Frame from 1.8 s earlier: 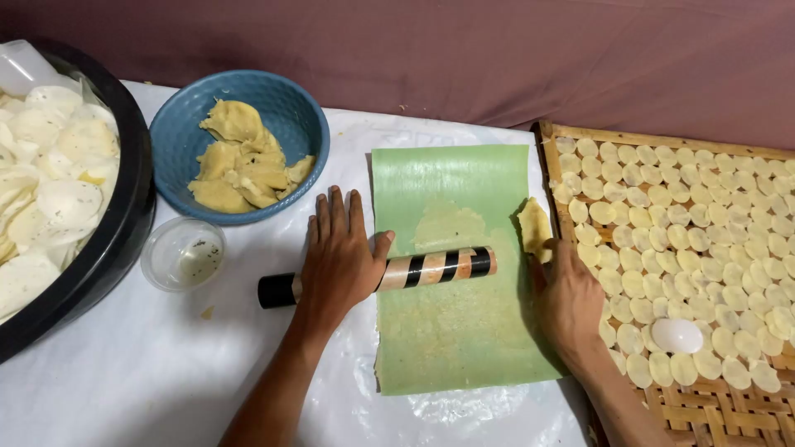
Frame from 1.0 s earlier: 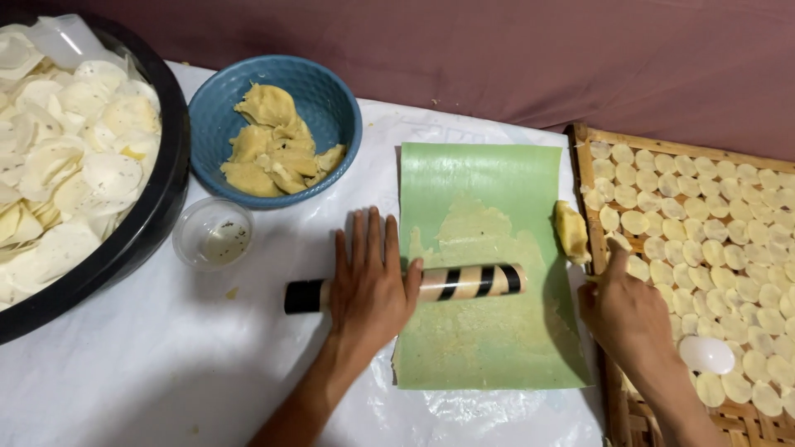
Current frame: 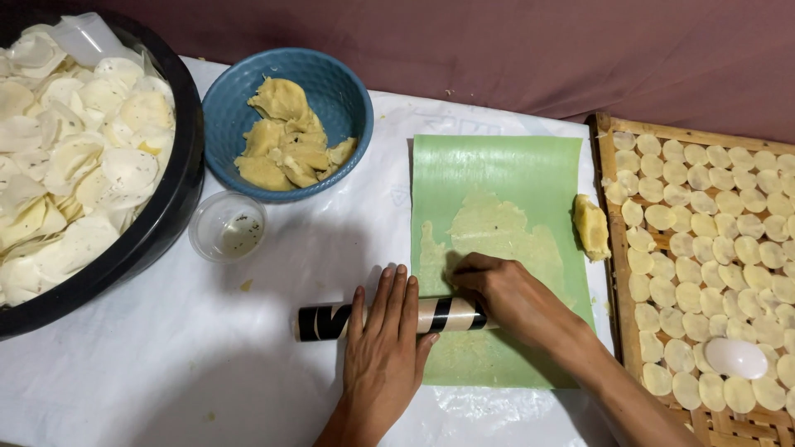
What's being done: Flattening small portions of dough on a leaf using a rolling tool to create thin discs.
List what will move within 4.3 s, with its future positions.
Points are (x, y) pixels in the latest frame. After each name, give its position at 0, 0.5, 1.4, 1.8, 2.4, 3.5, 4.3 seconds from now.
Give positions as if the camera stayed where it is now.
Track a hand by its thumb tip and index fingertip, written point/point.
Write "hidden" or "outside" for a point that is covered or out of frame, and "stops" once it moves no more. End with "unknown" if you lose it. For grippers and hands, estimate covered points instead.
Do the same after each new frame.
black-striped rolling pin: (410, 315) (415, 313) (423, 296) (429, 278) (422, 295) (425, 283) (434, 216)
small pinch of dough: (461, 265) (453, 266) hidden hidden (444, 240) stops
left hand: (440, 332)/(415, 279) (439, 332)/(413, 276) (443, 312)/(429, 275) (448, 252)/(414, 209) (415, 300)/(428, 272) (398, 299)/(423, 271) (442, 185)/(419, 154)
right hand: (468, 301)/(452, 288) (474, 319)/(445, 283) (474, 296)/(468, 257) (463, 237)/(463, 193) (470, 290)/(478, 242) (463, 274)/(478, 223) (452, 174)/(473, 133)

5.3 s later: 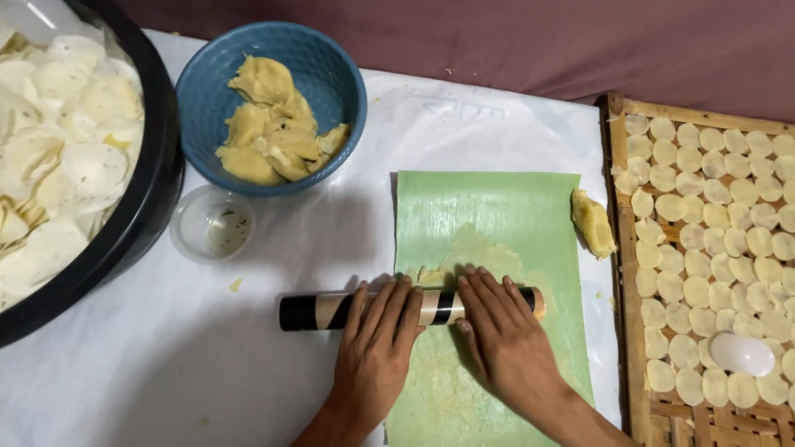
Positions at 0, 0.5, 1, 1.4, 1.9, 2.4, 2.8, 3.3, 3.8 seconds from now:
black-striped rolling pin: (412, 308) (408, 257) (400, 244) (401, 270) (404, 246) (399, 243) (394, 217) (383, 208) (386, 207)
oblong lump of yellow dough: (593, 223) (593, 223) (593, 223) (593, 223) (593, 223) (593, 223) (593, 223) (595, 211) (602, 208)
left hand: (421, 321)/(419, 293) (430, 225)/(400, 178) (435, 259)/(422, 225) (424, 289)/(409, 246) (414, 214)/(390, 174) (415, 208)/(381, 173) (405, 235)/(384, 192) (399, 222)/(375, 184) (400, 222)/(377, 183)
right hand: (457, 324)/(456, 279) (438, 207)/(441, 159) (453, 143)/(460, 120) (463, 260)/(466, 218) (437, 217)/(441, 170) (427, 197)/(434, 157) (454, 172)/(454, 133) (596, 238)/(605, 224) (618, 239)/(606, 221)

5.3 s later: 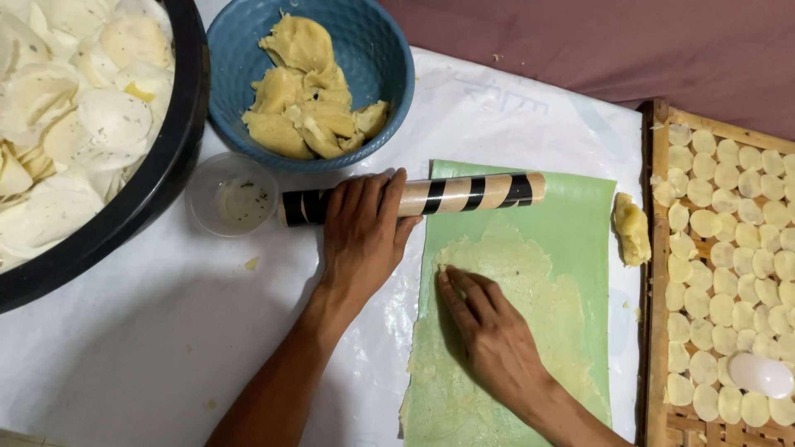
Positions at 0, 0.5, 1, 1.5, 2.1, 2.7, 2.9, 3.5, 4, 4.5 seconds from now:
black-striped rolling pin: (412, 199) (420, 198) (442, 297) (446, 265) (450, 264) (441, 241) (442, 230) (448, 288) (447, 324) (446, 316)
left hand: (417, 215)/(403, 172) (419, 218)/(407, 177) (443, 318)/(433, 277) (460, 254)/(424, 199) (471, 250)/(430, 189) (465, 245)/(428, 188) (464, 225)/(430, 168) (453, 323)/(440, 275) (449, 343)/(427, 283) (425, 339)/(428, 289)
right hand: (445, 308)/(439, 271) (445, 303)/(443, 265) (501, 304)/(507, 264) (485, 250)/(503, 190) (482, 238)/(502, 175) (477, 194)/(497, 140) (476, 173)/(498, 118) (484, 295)/(498, 230) (497, 385)/(499, 318) (507, 436)/(525, 361)

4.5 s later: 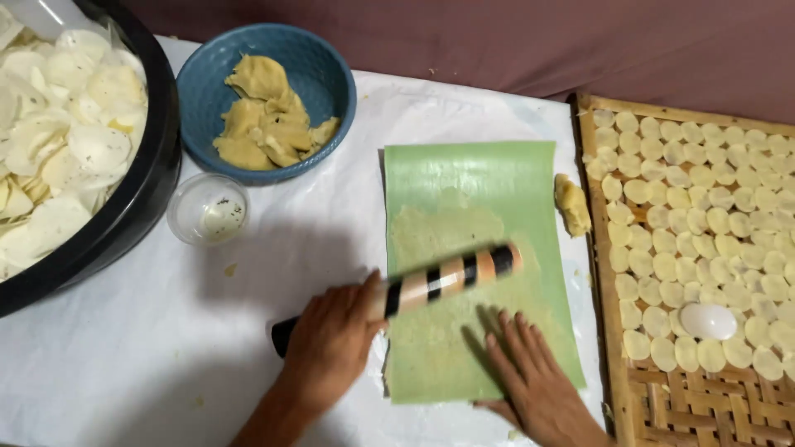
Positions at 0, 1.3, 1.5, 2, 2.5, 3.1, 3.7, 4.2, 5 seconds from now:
black-striped rolling pin: (397, 297) (380, 178) (376, 175) (373, 179) (379, 184) (378, 188) (375, 181) (385, 177) (374, 184)
small pinch of dough: hidden hidden hidden (525, 226) (554, 197) (575, 172) (571, 180) (566, 188) (566, 188)
left hand: (382, 321)/(377, 273) (379, 204)/(381, 211) (376, 202)/(379, 205) (376, 201)/(381, 200) (382, 203)/(385, 204) (380, 205)/(385, 209) (376, 202)/(381, 206) (387, 202)/(388, 202) (376, 208)/(376, 210)
right hand: (466, 404)/(469, 327) (603, 232)/(584, 232) (608, 238)/(580, 208) (546, 239)/(535, 217) (562, 205)/(568, 195) (594, 196)/(586, 177) (565, 215)/(557, 192) outside (430, 271)/(415, 252)

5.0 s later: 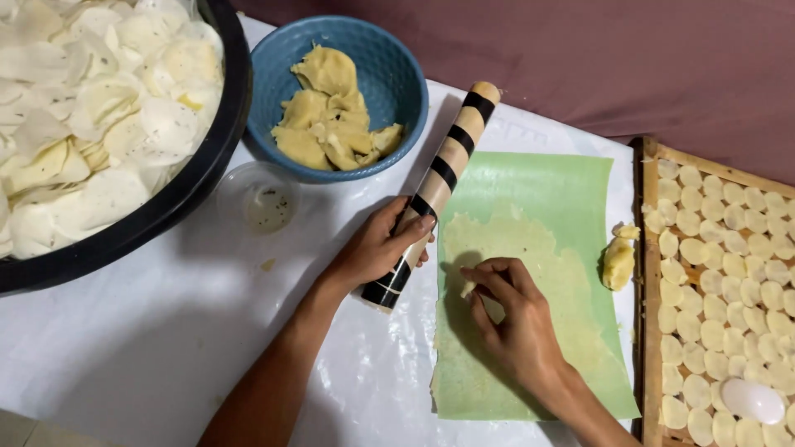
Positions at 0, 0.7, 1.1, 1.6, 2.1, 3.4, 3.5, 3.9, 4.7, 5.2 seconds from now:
black-striped rolling pin: (432, 195) (433, 195) (434, 197) (437, 200) (447, 215) (447, 297) (443, 306) (441, 293) (435, 274) (427, 332)
green leaf sheet with flattened dough: (527, 284) (527, 284) (527, 284) (527, 284) (527, 284) (527, 284) (527, 284) (527, 284) (527, 284) (520, 307)
small pinch of dough: (467, 278) (446, 293) (450, 292) (456, 290) (453, 264) stops
left hand: (431, 220)/(428, 221) (433, 221)/(427, 222) (435, 222)/(430, 227) (436, 223)/(431, 228) (440, 258)/(432, 209) (434, 324)/(414, 281) (425, 334)/(415, 296) (414, 311)/(415, 279) (440, 292)/(409, 253) (391, 342)/(400, 317)
right hand: (476, 294)/(462, 271) (448, 306)/(450, 291) (449, 311)/(445, 286) (444, 326)/(450, 295) (460, 349)/(448, 308) (477, 302)/(490, 245) (475, 312)/(489, 258) (473, 304)/(483, 254) (458, 186)/(473, 141) (449, 237)/(452, 181)

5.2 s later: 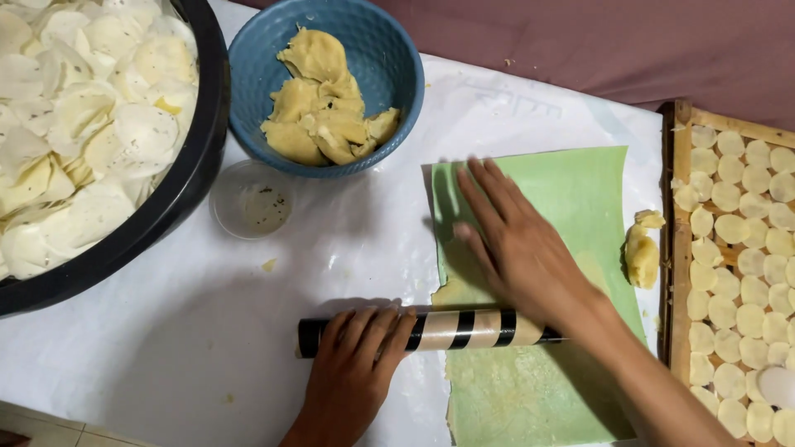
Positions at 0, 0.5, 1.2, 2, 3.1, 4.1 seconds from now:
black-striped rolling pin: (437, 330) (438, 286) (436, 266) (378, 271) (369, 273) (426, 287)
left hand: (400, 338)/(409, 313) (429, 284)/(398, 231) (436, 244)/(393, 200) (374, 306)/(346, 263) (369, 299)/(342, 267) (415, 273)/(397, 226)
right hand: (459, 230)/(462, 168) (475, 285)/(485, 228) (472, 243)/(485, 187) (457, 325)/(450, 298) (452, 326)/(442, 289) (460, 280)/(468, 224)

